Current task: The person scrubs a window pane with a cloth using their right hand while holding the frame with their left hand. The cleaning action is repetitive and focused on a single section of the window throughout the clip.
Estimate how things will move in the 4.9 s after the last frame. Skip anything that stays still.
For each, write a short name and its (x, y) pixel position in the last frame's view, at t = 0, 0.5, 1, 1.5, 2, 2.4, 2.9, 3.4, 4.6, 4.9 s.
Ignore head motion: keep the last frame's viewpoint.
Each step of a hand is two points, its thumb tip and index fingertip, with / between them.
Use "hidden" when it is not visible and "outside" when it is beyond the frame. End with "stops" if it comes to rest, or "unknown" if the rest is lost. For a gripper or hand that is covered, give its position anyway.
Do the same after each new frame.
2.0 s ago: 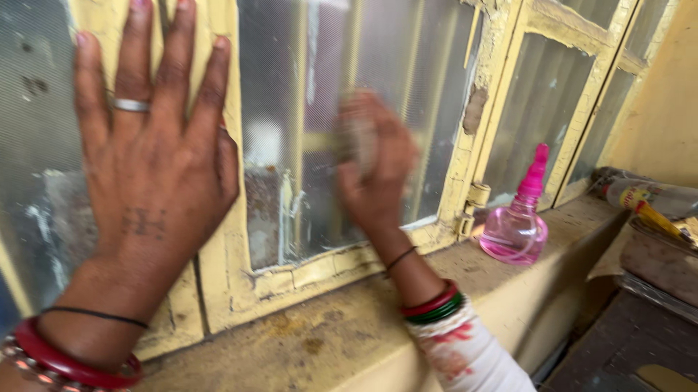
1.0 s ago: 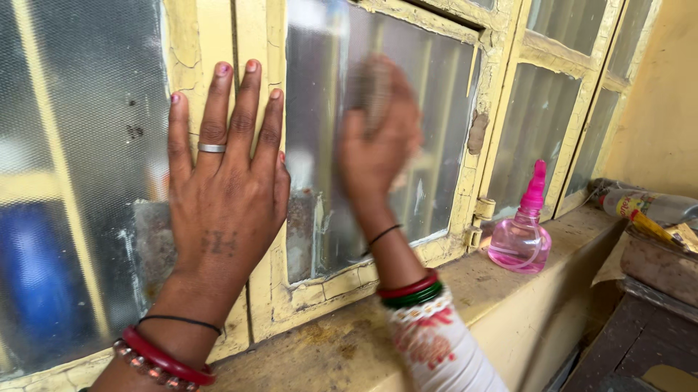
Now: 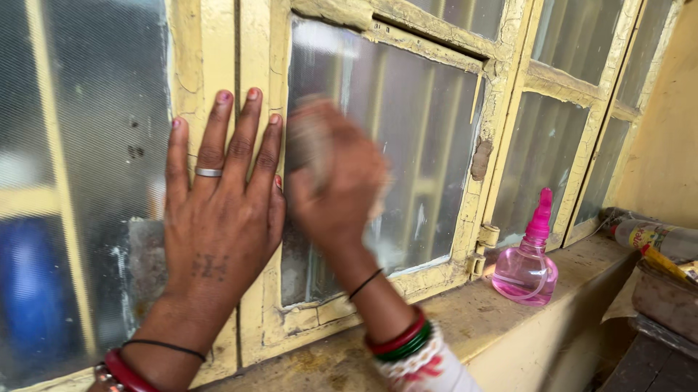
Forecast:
beige cleaning cloth: (309, 150) (464, 115) (297, 145) (467, 151) (306, 187) (442, 152) (339, 176) (404, 160) (307, 300) (328, 98)
right hand: (316, 161)/(335, 110) (452, 128)/(468, 105) (293, 170)/(301, 110) (453, 158)/(472, 142) (307, 205)/(309, 148) (431, 170)/(454, 136) (341, 188)/(340, 145) (401, 179)/(422, 138) (300, 300)/(271, 279) (324, 128)/(317, 71)

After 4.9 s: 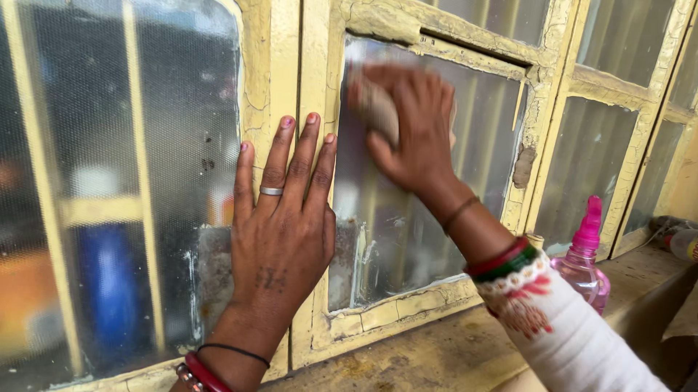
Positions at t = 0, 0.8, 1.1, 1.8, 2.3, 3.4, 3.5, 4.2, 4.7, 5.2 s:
beige cleaning cloth: (378, 111) (372, 75) (355, 246) (340, 112) (466, 93) (518, 138) (511, 144) (451, 148) (356, 195) (498, 175)
left hand: (325, 201)/(330, 138) (319, 200)/(329, 134) (322, 200)/(331, 137) (318, 198)/(318, 133) (304, 204)/(312, 137) (307, 202)/(315, 137) (310, 198)/(315, 137) (299, 202)/(310, 138) (307, 192)/(316, 134) (303, 196)/(316, 137)
right hand: (373, 140)/(370, 86) (366, 115)/(370, 55) (358, 254)/(338, 220) (344, 131)/(373, 72) (456, 111)/(483, 66) (501, 147)/(526, 128) (491, 151)/(520, 138) (443, 168)/(466, 134) (359, 206)/(372, 159) (482, 183)/(506, 158)

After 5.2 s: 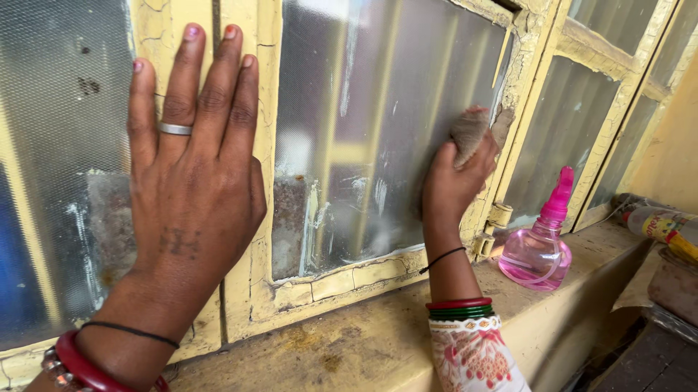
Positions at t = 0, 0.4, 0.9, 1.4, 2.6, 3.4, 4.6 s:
beige cleaning cloth: (469, 135) (286, 188) (481, 139) (319, 182) (457, 149) (459, 147) (348, 179)
left hand: (232, 141)/(246, 65) (262, 145)/(248, 61) (234, 142)/(245, 62) (235, 149)/(243, 65) (236, 144)/(246, 60) (236, 150)/(248, 66) (238, 150)/(247, 67)
right hand: (452, 144)/(479, 116) (285, 198)/(281, 136) (463, 147)/(494, 123) (319, 190)/(318, 134) (441, 159)/(473, 127) (444, 159)/(472, 130) (340, 190)/(351, 142)

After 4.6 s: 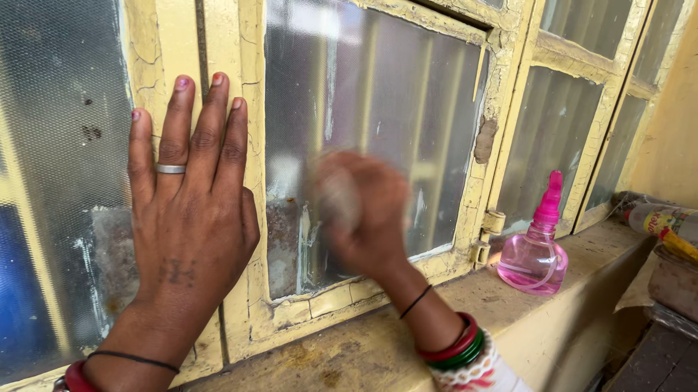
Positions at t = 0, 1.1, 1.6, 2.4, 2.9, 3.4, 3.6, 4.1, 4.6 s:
beige cleaning cloth: (338, 198) (341, 208) (413, 175) (436, 165) (381, 186) (376, 188) (299, 227) (459, 162) (340, 206)
left hand: (231, 178)/(236, 103) (235, 180)/(239, 108) (240, 177)/(242, 107) (241, 173)/(244, 106) (237, 181)/(240, 110) (241, 175)/(244, 105) (249, 182)/(240, 106) (238, 177)/(245, 108) (237, 179)/(243, 107)
right hand: (331, 209)/(338, 164) (330, 214)/(329, 180) (402, 185)/(423, 149) (428, 183)/(452, 150) (371, 188)/(379, 147) (368, 199)/(380, 154) (292, 247)/(288, 200) (444, 174)/(474, 149) (326, 212)/(331, 171)

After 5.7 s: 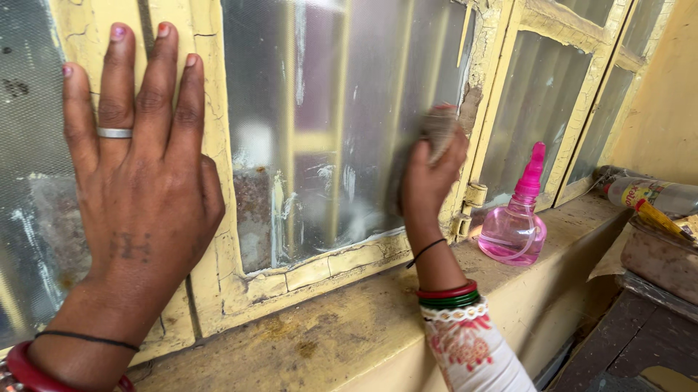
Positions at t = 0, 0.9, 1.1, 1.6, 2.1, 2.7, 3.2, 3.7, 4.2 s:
beige cleaning cloth: (438, 132) (442, 137) (335, 169) (432, 136) (273, 216) (327, 174) (426, 102) (285, 104) (446, 84)
left hand: (186, 153)/(184, 76) (186, 152)/(189, 65) (189, 149)/(190, 66) (187, 150)/(190, 67) (184, 147)/(189, 67) (192, 152)/(191, 68) (204, 150)/(194, 63) (195, 150)/(194, 67) (201, 153)/(196, 68)
right hand: (425, 142)/(457, 118) (424, 152)/(452, 128) (323, 169)/(334, 129) (418, 155)/(447, 127) (276, 235)/(253, 192) (322, 177)/(323, 137) (416, 113)/(449, 85) (283, 128)/(290, 64) (429, 92)/(451, 73)

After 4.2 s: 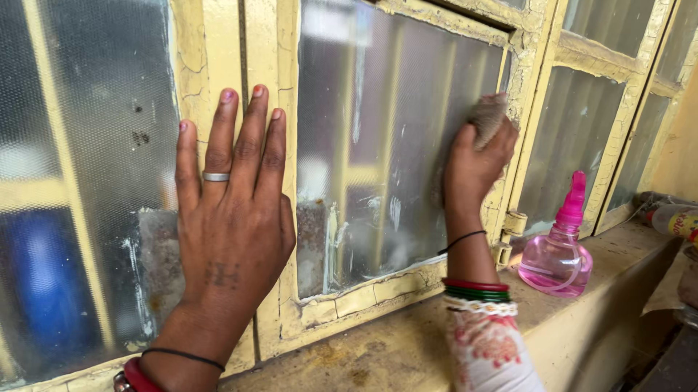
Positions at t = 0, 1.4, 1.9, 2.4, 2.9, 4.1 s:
beige cleaning cloth: (486, 118) (345, 182) (448, 145) (318, 211) (462, 154) (352, 203)
left hand: (273, 185)/(277, 114) (276, 191)/(276, 114) (277, 193)/(277, 114) (292, 183)/(279, 116) (292, 186)/(279, 114) (284, 194)/(279, 114)
right hand: (469, 125)/(490, 107) (345, 192)/(347, 146) (435, 160)/(453, 130) (322, 233)/(311, 181) (445, 166)/(467, 138) (346, 213)/(345, 163)

